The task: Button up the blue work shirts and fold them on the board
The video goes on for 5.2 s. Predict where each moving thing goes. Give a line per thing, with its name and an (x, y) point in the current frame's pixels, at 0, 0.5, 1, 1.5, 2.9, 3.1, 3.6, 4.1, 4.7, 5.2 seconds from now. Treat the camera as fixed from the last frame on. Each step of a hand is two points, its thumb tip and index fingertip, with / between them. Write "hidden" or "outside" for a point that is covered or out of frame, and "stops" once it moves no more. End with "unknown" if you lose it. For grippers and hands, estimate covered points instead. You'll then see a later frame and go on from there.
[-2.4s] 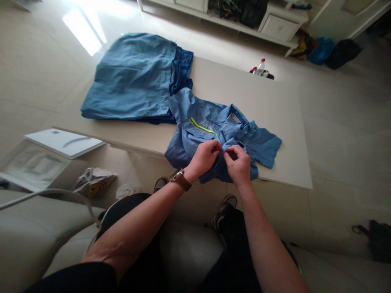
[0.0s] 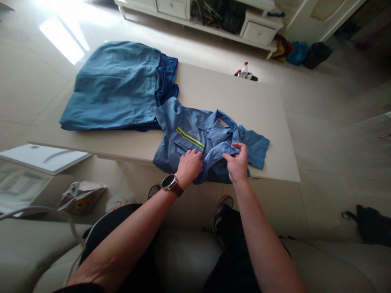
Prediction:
light blue work shirt with yellow stripe: (208, 145) (209, 145) (210, 146) (213, 148) (212, 151) stops
left hand: (201, 161)/(202, 160) (200, 156)/(205, 148) (207, 152)/(204, 143) (214, 158)/(212, 147) (210, 155)/(211, 156) (209, 155)/(213, 159) (208, 155)/(214, 155) (210, 154)/(212, 154) (214, 153)/(206, 150) (210, 155)/(202, 151)

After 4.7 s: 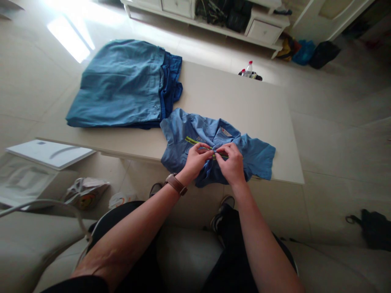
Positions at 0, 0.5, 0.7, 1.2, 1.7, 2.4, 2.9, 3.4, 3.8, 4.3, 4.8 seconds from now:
light blue work shirt with yellow stripe: (215, 151) (214, 151) (214, 151) (215, 151) (215, 152) (215, 153) (215, 156) (211, 157) (207, 160) (211, 170) (295, 246)
left hand: (217, 152)/(209, 149) (213, 154)/(205, 150) (214, 153)/(206, 149) (217, 157)/(209, 150) (216, 159)/(209, 148) (211, 159)/(209, 149) (201, 170)/(210, 163) (193, 151)/(201, 146) (189, 150)/(190, 138) (190, 155)/(193, 150) (166, 150)/(159, 165)
right hand: (218, 153)/(216, 154) (217, 154)/(215, 157) (216, 155)/(215, 157) (218, 153)/(220, 154) (215, 153)/(219, 156) (218, 152)/(221, 153) (242, 158)/(244, 148) (240, 159)/(239, 155) (243, 150)/(240, 154) (273, 162)/(265, 160) outside

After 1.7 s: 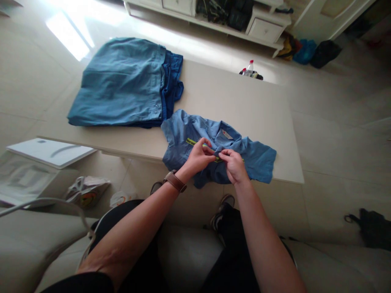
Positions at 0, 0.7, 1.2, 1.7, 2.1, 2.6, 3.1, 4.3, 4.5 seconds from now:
light blue work shirt with yellow stripe: (216, 151) (216, 152) (216, 156) (212, 156) (208, 160) (212, 170) (297, 244) (222, 122) (213, 131)
left hand: (217, 159)/(210, 147) (212, 158)/(211, 148) (202, 169)/(212, 162) (194, 151)/(202, 146) (191, 150)/(191, 138) (191, 155)/(194, 149) (172, 149)/(164, 164) (201, 22)/outside (200, 132)/(198, 118)
right hand: (217, 152)/(221, 155) (219, 151)/(223, 152) (242, 158)/(245, 148) (241, 158)/(240, 154) (244, 150)/(241, 153) (274, 162)/(266, 160) outside (308, 55)/(311, 54) (239, 140)/(240, 132)

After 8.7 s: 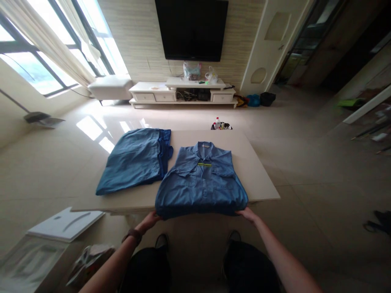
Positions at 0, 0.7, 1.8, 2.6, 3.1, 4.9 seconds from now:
light blue work shirt with yellow stripe: (202, 183) (204, 197) (192, 171) (207, 173) (229, 157) (201, 220)
light blue work shirt with double yellow stripe: (131, 160) (131, 160) (131, 160) (131, 160) (131, 160) (116, 155)
left hand: (166, 217)/(165, 212) (156, 211)/(156, 209) (161, 151)/(165, 151) (202, 189)/(205, 179) (204, 203)/(209, 199) (197, 202)/(200, 192)
right hand: (235, 212)/(236, 207) (251, 212)/(247, 210) unknown

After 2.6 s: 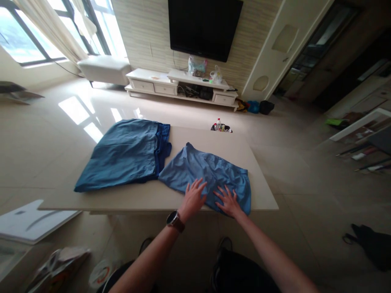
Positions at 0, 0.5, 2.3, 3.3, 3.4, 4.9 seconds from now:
light blue work shirt with yellow stripe: (208, 177) (229, 161) (237, 158) stops
light blue work shirt with double yellow stripe: (121, 155) (121, 155) (108, 147) outside hidden (175, 180)
left hand: (202, 195)/(206, 184) (204, 211)/(209, 207) (198, 210)/(202, 198) unknown
right hand: (217, 202)/(214, 191) (226, 171)/(230, 167) (138, 132)/(141, 135) unknown

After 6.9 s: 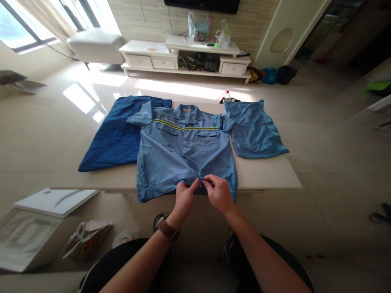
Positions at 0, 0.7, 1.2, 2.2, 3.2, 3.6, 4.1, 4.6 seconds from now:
light blue work shirt with double yellow stripe: (187, 149) (186, 149) (188, 149) (187, 151) (188, 153) (188, 155) (191, 159) (192, 160)
left hand: (201, 179)/(199, 184) (201, 181)/(194, 190) (197, 187)/(194, 191) (181, 203)/(183, 202) (192, 183)/(194, 185) (197, 187)/(196, 190) (197, 205)/(197, 207) (193, 212)/(192, 211)
right hand: (204, 180)/(202, 184) (201, 180)/(201, 182) (210, 173)/(211, 177) (211, 175)/(208, 178) (196, 183)/(198, 182) (206, 177)/(205, 179) (201, 184)/(200, 179) (202, 189)/(200, 191)

